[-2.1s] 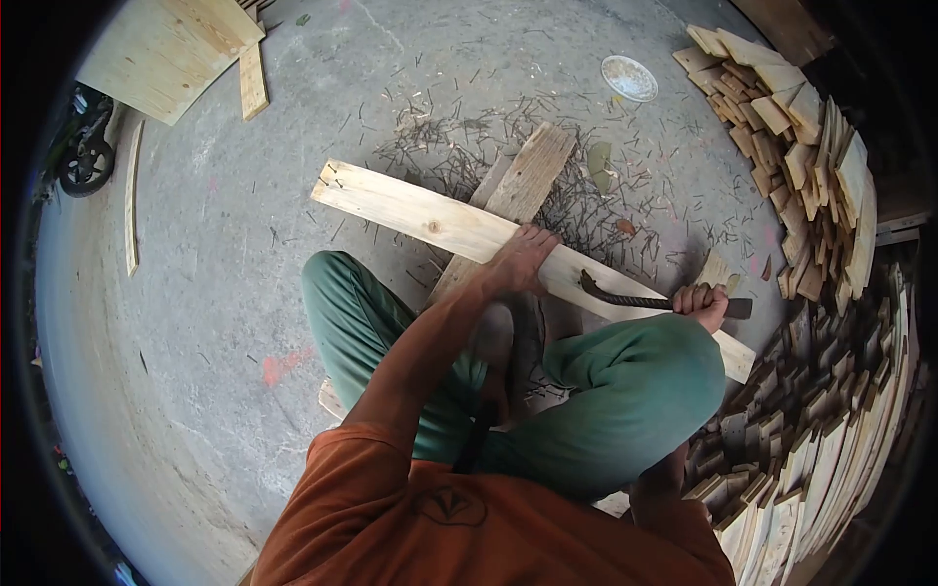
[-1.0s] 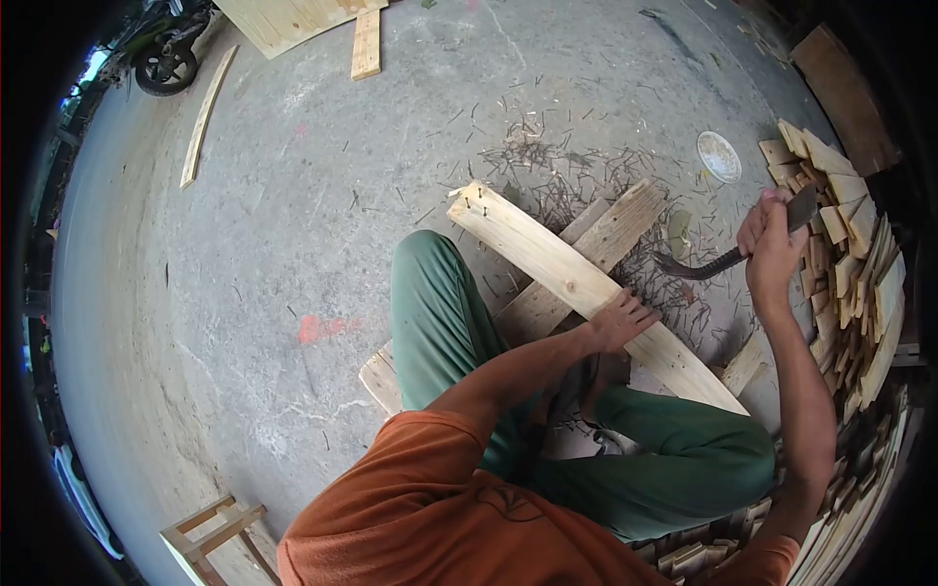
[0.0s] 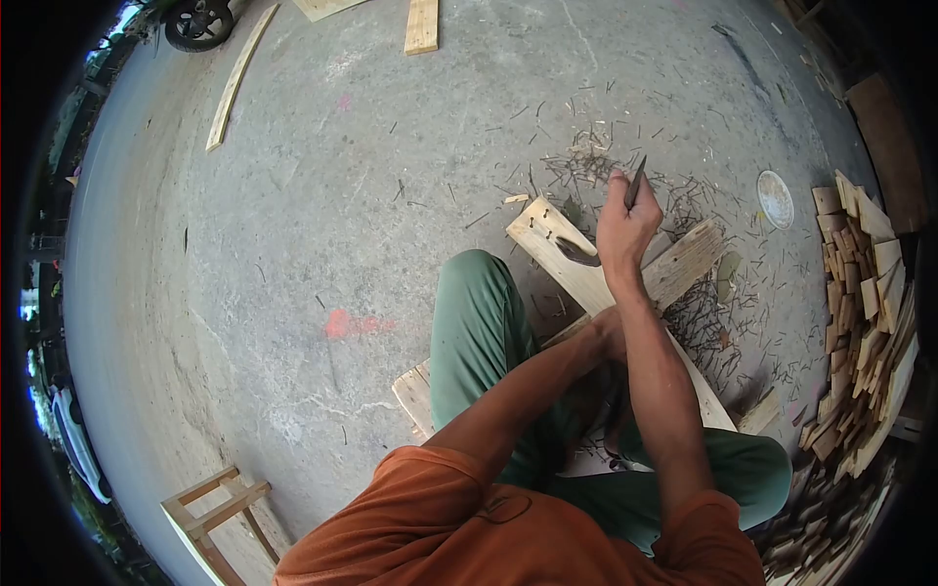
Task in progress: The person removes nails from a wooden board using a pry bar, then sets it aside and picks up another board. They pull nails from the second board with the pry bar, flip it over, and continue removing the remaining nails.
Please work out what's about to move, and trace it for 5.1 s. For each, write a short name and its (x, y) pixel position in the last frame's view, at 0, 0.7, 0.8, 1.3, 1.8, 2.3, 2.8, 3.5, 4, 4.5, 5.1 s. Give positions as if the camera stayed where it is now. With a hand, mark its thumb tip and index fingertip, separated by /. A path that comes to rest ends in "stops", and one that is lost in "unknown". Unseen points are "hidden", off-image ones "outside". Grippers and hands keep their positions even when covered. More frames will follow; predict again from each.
pale wooden board: (616, 312) (626, 313) (628, 313) (626, 311) (612, 303) (620, 308) (624, 310) (610, 303) (628, 311) (658, 352) (716, 428)
dark metal pry bar: (613, 227) (648, 287) (648, 284) (683, 226) (616, 204) (639, 249) (690, 212) (607, 226) (659, 264) (790, 316) hidden
left hand: (644, 328)/(660, 316) (632, 364)/(650, 327) (633, 363)/(650, 327) (636, 367)/(661, 323) (649, 342)/(664, 314) (644, 356)/(660, 329) (635, 366)/(665, 318) (632, 332)/(649, 315) (644, 360)/(666, 322) (642, 374)/(674, 328) (624, 220)/(595, 179)
right hand: (616, 172)/(615, 190) (709, 283)/(699, 292) (712, 279)/(701, 288) (692, 178)/(693, 190) (625, 143)/(622, 162) (706, 236)/(694, 252) (685, 172)/(691, 180) (651, 179)/(640, 203) (724, 264)/(714, 276) (798, 256)/(798, 263) (708, 482)/(702, 478)

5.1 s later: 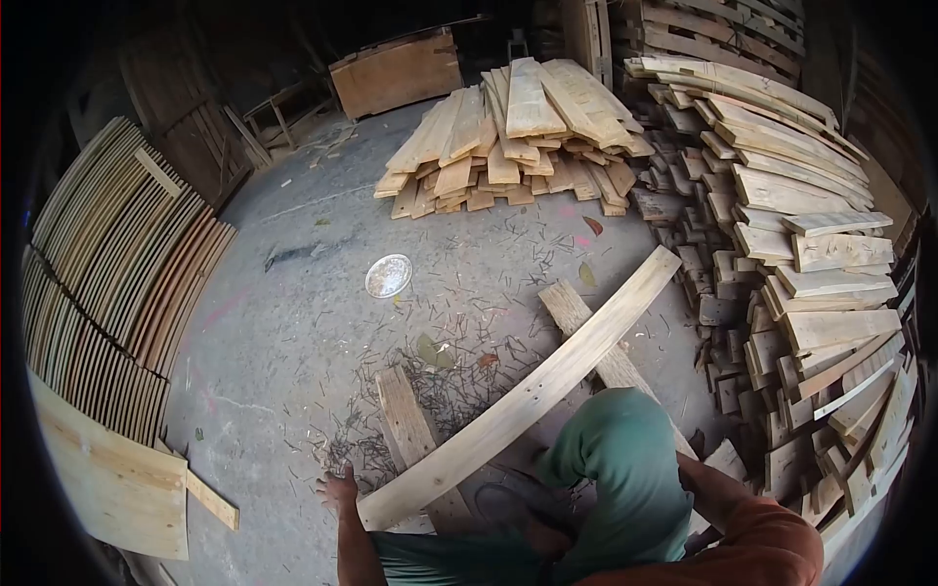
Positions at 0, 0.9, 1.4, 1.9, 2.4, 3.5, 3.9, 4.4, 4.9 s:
pale wooden board: (539, 393) (504, 336) (522, 287) (495, 106) stops
knotty wooden board with bent nails: (835, 252) (835, 252) (835, 252) (835, 252) (835, 252) (835, 252) (848, 249) (846, 214) (766, 258)
left hand: (353, 466)/(326, 475) (299, 512)/(319, 527) (320, 523)/(335, 523) (451, 190)/(441, 217) (530, 331)/(515, 333) (487, 378)/(471, 369) (469, 385)/(451, 373) (570, 352)/(552, 329) (673, 324)/(681, 297)
right hand: (597, 393)/(604, 389) (544, 306)/(557, 313) (561, 269)/(574, 278) (573, 140)/(560, 146) (724, 393)/(693, 404) (811, 256)/(805, 268) (801, 218)/(792, 236) (823, 211)/(825, 212) (624, 271)/(631, 266)

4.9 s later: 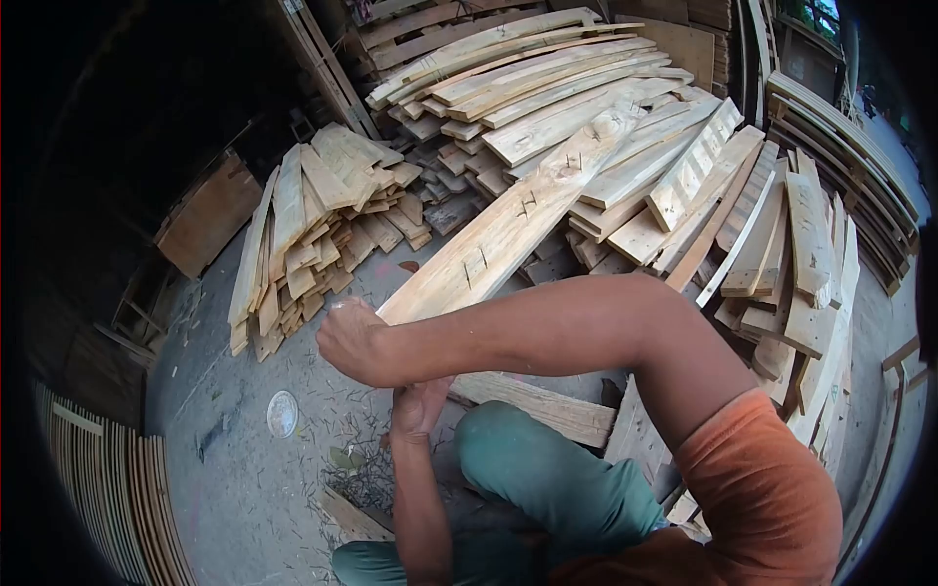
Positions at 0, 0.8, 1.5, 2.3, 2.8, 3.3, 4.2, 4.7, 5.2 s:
dark metal pry bar: hidden hidden hidden (454, 437) (436, 470) (399, 434) (435, 464) (389, 443) (414, 442)
knotty wooden board with bent nails: (520, 220) (425, 389) (402, 467) (396, 464) (394, 471) stops
left hand: (413, 375)/(427, 334) (322, 552)/(323, 540) (412, 503)/(365, 491) (398, 500)/(356, 481) (403, 506)/(362, 488) (398, 501)/(357, 486) (397, 502)/(355, 486) (408, 502)/(366, 489) (397, 500)/(355, 486)
right hand: (355, 355)/(360, 346) (465, 323)/(464, 321) (524, 455)/(532, 450) (475, 455)/(489, 456) (452, 470)/(467, 456) (416, 443)/(437, 443) (435, 456)/(450, 443) (420, 456)/(428, 439) (431, 452)/(450, 444)

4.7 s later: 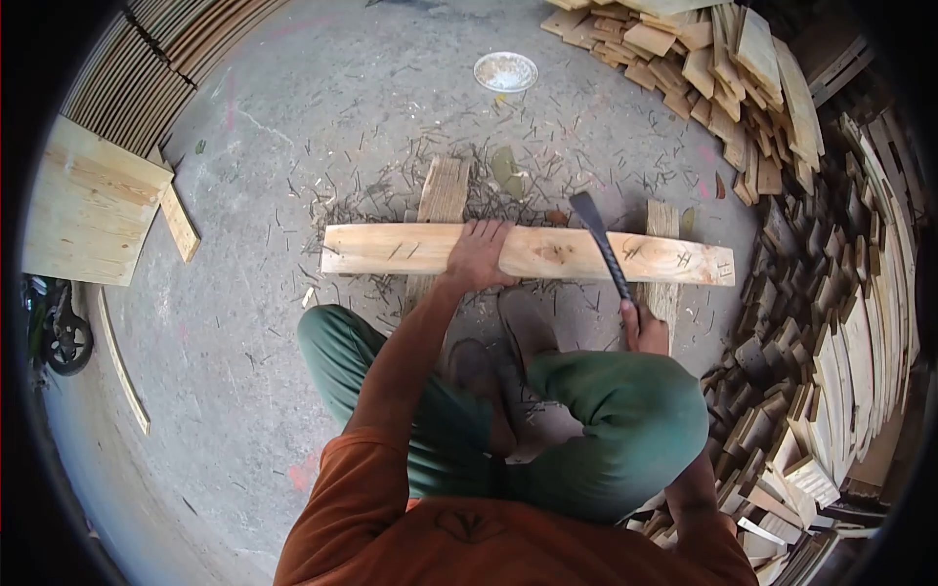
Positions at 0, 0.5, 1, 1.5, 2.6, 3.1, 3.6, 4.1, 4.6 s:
dark metal pry bar: (614, 268) (617, 293) (691, 287) (626, 320) (734, 344) (722, 368) (739, 358) (762, 347) (764, 296)
knotty wooden board with bent nails: (529, 252) (535, 252) (533, 261) (538, 264) (584, 281) (581, 279) (584, 278) (582, 278) (575, 275)
left hand: (514, 290)/(512, 232) (516, 279)/(512, 219) (512, 291)/(516, 225) (502, 294)/(512, 233) (562, 308)/(577, 252) (552, 310)/(569, 254) (560, 305)/(576, 251) stops
right hand: (620, 321)/(635, 319) (617, 323)/(626, 337) (670, 325)/(660, 340) (629, 352)/(624, 370) (728, 353)/(708, 367) (713, 379)/(705, 392) (731, 372)/(714, 385) (751, 341)/(734, 358) (752, 287)/(738, 304)

